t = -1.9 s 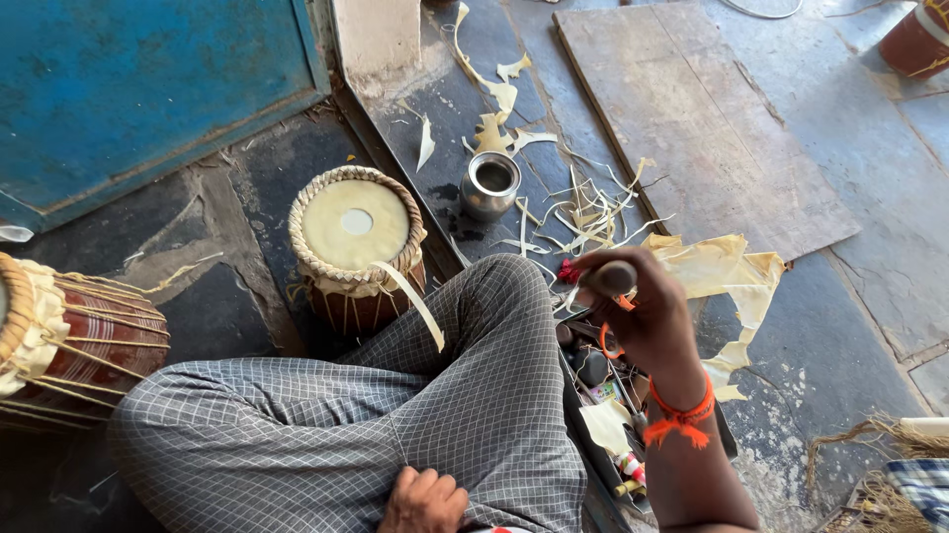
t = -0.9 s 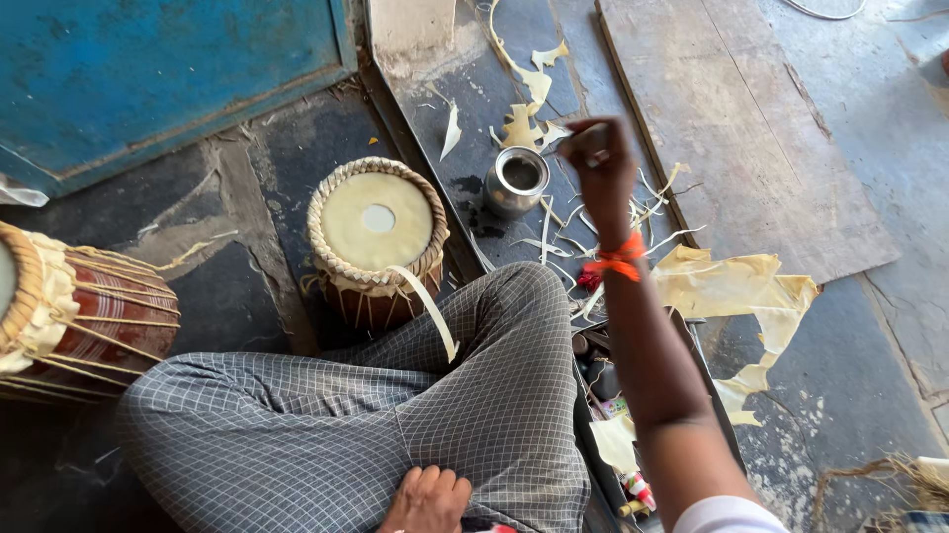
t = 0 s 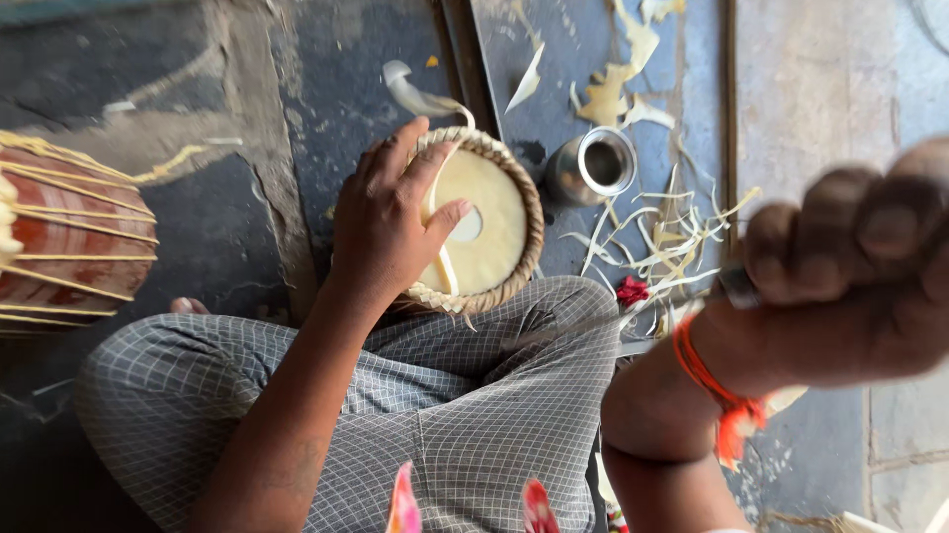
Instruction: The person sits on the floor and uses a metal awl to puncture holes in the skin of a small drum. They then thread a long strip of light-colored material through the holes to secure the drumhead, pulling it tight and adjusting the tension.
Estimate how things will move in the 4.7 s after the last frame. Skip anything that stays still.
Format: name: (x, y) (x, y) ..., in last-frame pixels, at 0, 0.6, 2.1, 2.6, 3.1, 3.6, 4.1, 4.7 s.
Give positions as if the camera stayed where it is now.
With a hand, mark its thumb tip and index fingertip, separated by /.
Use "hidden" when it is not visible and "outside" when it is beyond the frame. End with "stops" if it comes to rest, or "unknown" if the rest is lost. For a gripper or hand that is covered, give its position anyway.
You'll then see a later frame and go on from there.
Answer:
wooden-handled metal awl: (749, 284) (536, 146) (612, 154) (491, 235) stops
small drum with braided rim: (452, 225) (460, 236) (476, 212) (436, 230) (401, 229) (435, 230) (447, 254) (446, 265)
long whitish hide strip: (434, 192) (446, 204) (446, 180) (398, 199) (378, 162) (398, 222) (419, 212) (446, 266)
thin yellowish hide strip: (730, 212) (730, 212) (730, 212) (730, 212) (691, 231) (724, 246) (666, 176) (630, 248)
left hand: (463, 208)/(443, 143) (468, 205)/(445, 138) (487, 202)/(486, 148) (450, 201)/(441, 153) (418, 202)/(406, 141) (447, 208)/(439, 163) (457, 222)/(454, 172) (397, 304)/(384, 288)
right hand: outside/(905, 244) (750, 20)/(708, 23) (566, 113)/(610, 68) (685, 277)/(684, 268) (653, 273)/(664, 265) (752, 275)/(742, 271) (674, 200)/(654, 200) (639, 277)/(638, 261)

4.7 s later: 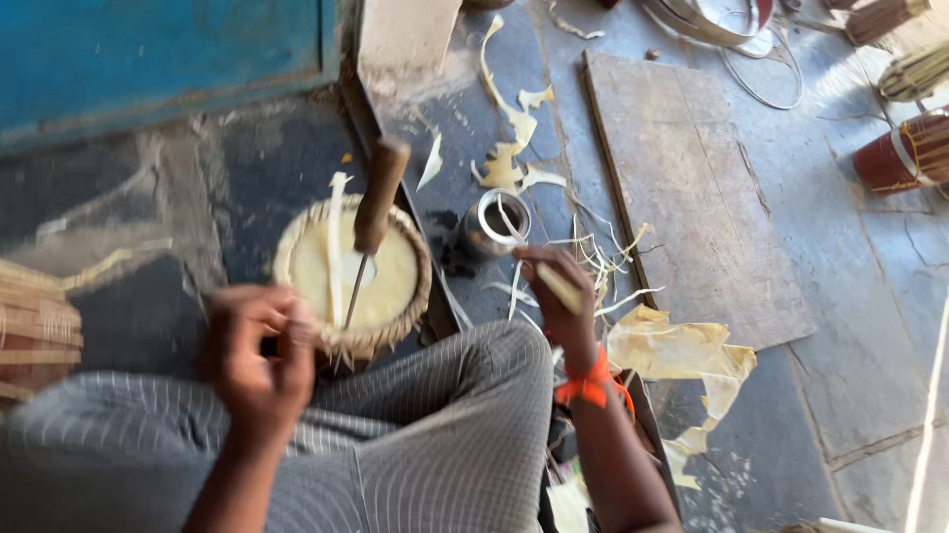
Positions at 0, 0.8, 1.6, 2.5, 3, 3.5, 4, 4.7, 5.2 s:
wooden-handled metal awl: (366, 244) (366, 244) (366, 244) (366, 244) (366, 244) (397, 238) (382, 242) (434, 381) outside
small drum with braided rim: (353, 281) (353, 281) (353, 281) (353, 281) (353, 281) (372, 291) (381, 290) (394, 274) (380, 297)
thin yellowish hide strip: (546, 272) outside (367, 465) (335, 399) (346, 380) (364, 376) hidden hidden (378, 382)
left hand: (306, 301)/(294, 291) (425, 456)/(411, 457) (378, 419)/(379, 403) (352, 368)/(351, 367) (358, 362)/(360, 350) (366, 374)/(373, 371) (372, 367)/(398, 327) (395, 342)/(408, 315) (387, 379)/(362, 370)
right hand: (529, 273)/(526, 261) (429, 430)/(430, 432) (426, 391)/(434, 396) (448, 356)/(448, 338) (451, 327)/(451, 321) (399, 178)/(384, 159) (383, 201)/(396, 155) (459, 396)/(444, 361) (388, 340)/(401, 323)

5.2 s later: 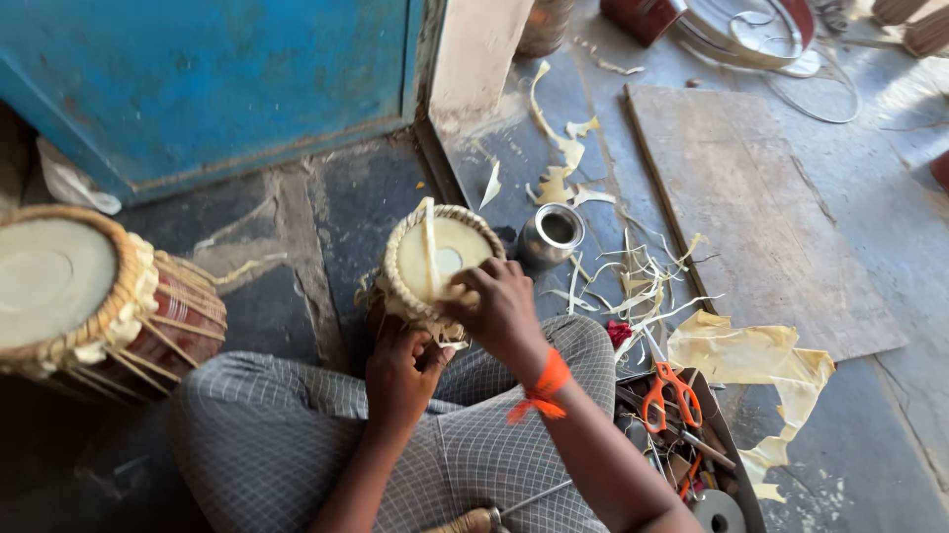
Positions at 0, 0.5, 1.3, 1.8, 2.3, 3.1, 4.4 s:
thin yellowish hide strip: (442, 338) (449, 343) (473, 323) (475, 308) (469, 318) (482, 303) (414, 190)
left hand: (446, 349)/(424, 341) (432, 349)/(431, 353) (425, 370)/(437, 364) (428, 354)/(436, 354) (429, 355)/(438, 357) (437, 332)/(443, 340) (422, 335)/(409, 326)
right hand: (448, 305)/(459, 290) (465, 299)/(456, 301) (452, 310)/(451, 305) (451, 298)/(454, 302) (460, 307)/(448, 296) (463, 291)/(457, 303) (535, 318)/(526, 321)

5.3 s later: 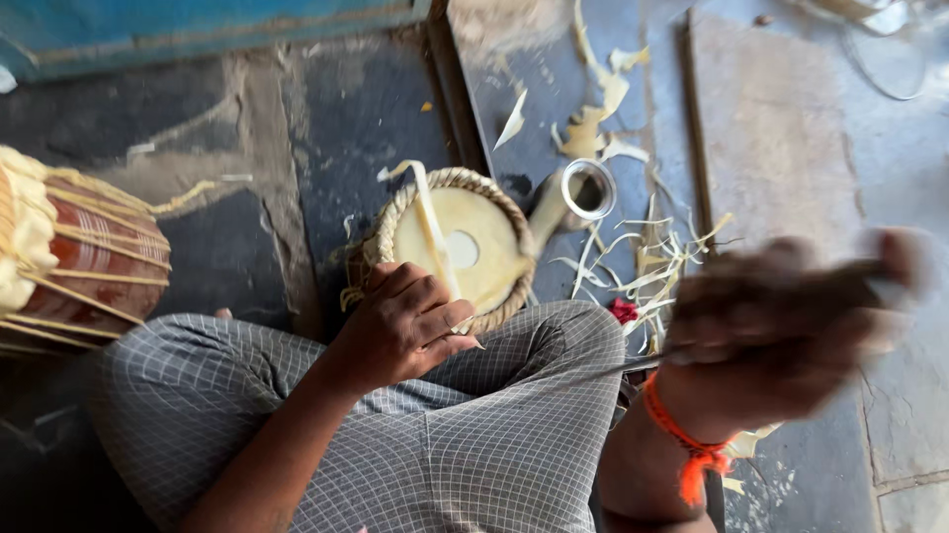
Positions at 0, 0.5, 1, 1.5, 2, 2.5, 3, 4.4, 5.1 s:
wooden-handled metal awl: (697, 352) (645, 248) (514, 160) (423, 104) (652, 436) (606, 447) (614, 426) (547, 467) (486, 447)
left hand: (471, 350)/(467, 312) (483, 351)/(475, 316) (488, 330)/(474, 311) (484, 337)/(476, 311) (490, 341)/(477, 312) (475, 334)/(469, 309) (470, 336)/(466, 311) (461, 325)/(460, 300) (399, 231)/(381, 208)
right hand: (834, 334)/(845, 270) (829, 234)/(742, 217) (617, 108)/(558, 148) (420, 56)/(439, 109) (755, 475)/(742, 492) (627, 514)/(595, 438) (622, 482)/(592, 400) (566, 489)/(552, 437) (509, 466)/(483, 426)

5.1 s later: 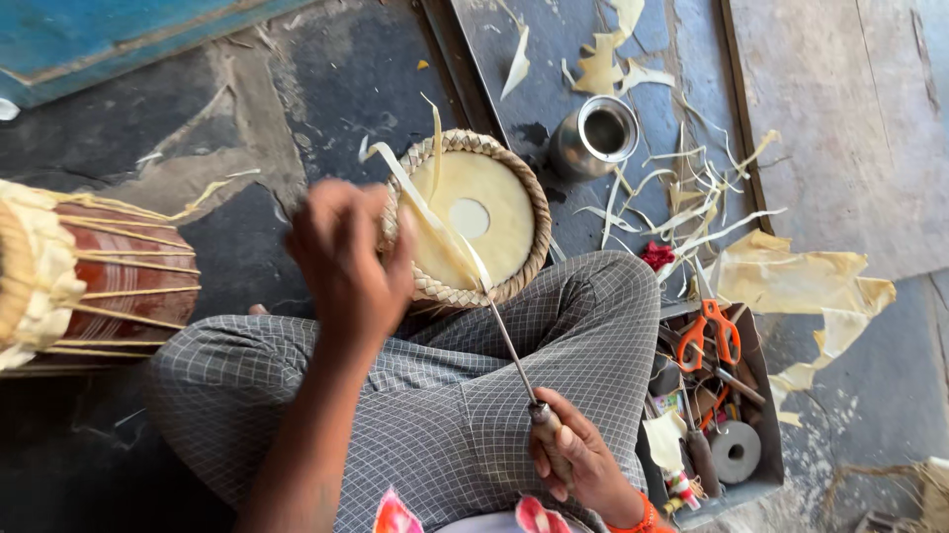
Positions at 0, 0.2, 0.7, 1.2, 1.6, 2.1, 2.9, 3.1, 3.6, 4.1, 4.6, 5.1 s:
wooden-handled metal awl: (541, 415) (535, 420) (560, 477) (562, 455) (562, 455) (554, 449) (529, 430) (528, 431) (528, 428) (542, 427) (538, 486) (538, 486)
small drum with braided rim: (463, 222) (463, 222) (463, 222) (463, 222) (463, 222) (463, 222) (446, 234) (446, 232) (446, 230) (449, 223) (445, 213) (437, 214)
long whitish hide strip: (412, 195) (416, 215) (564, 390) (577, 342) (540, 366) (447, 268) (398, 253) (399, 251) (413, 250) (453, 244) (480, 222) (477, 193)
left hand: (419, 223)/(397, 205) (406, 167)/(380, 164) (559, 411)/(590, 387) (550, 401)/(527, 372) (564, 418)/(551, 407) (474, 321)/(447, 333) (449, 291)/(431, 305) (452, 288)/(434, 303) (462, 291)/(443, 301) (480, 302)/(459, 290) (469, 296)/(461, 287) (465, 297)/(458, 286)
right hand: (567, 430)/(536, 394) (556, 433)/(524, 395) (581, 401)/(553, 397) (590, 432)/(578, 424) (564, 427)/(566, 416) (543, 444)/(545, 382) (522, 427)/(491, 406) (522, 427)/(490, 407) (519, 425)/(489, 405) (551, 441)/(533, 412) (524, 370)/(517, 345) (500, 299)/(502, 297)

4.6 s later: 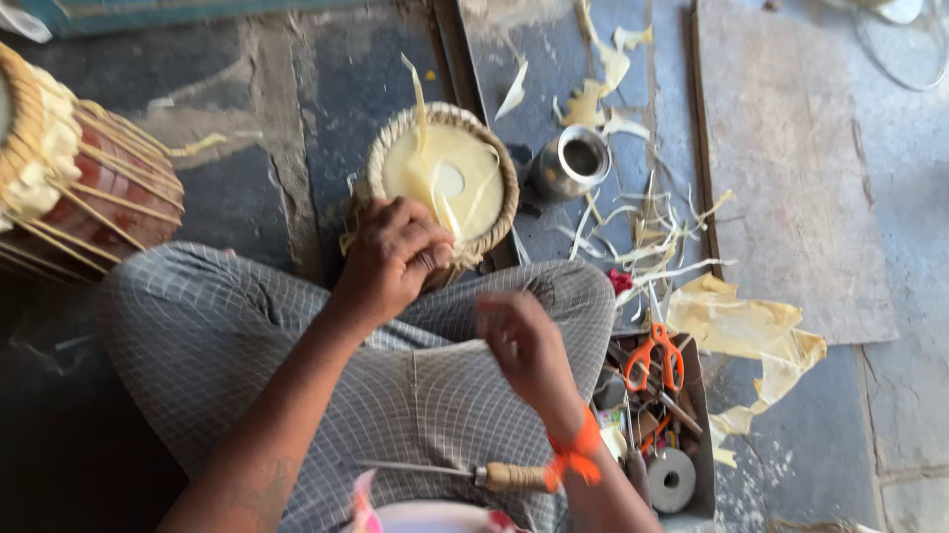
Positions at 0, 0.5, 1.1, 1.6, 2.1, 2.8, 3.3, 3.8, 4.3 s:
small drum with braided rim: (439, 190) (429, 168) (429, 152) (433, 175) (448, 203) (452, 200) (449, 169) (449, 172) (449, 181)
long whitish hide strip: (472, 170) (475, 160) (481, 164) (480, 174) (475, 200) (484, 207) (485, 164) (456, 237) (450, 285)
left hand: (450, 250)/(444, 242) (446, 248)/(442, 237) (454, 248)/(447, 230) (448, 257)/(442, 239) (448, 276)/(441, 258) (443, 280)/(442, 264) (447, 229)/(436, 194) (451, 216)/(449, 207) (443, 193)/(434, 196)
right hand: (488, 337)/(485, 314) (477, 268)/(479, 270) (465, 261)/(462, 264) (459, 269)/(469, 283) (466, 278)/(467, 295) (468, 298)/(469, 319) (513, 228)/(516, 214) (472, 254)/(476, 273) (484, 305)/(482, 324)

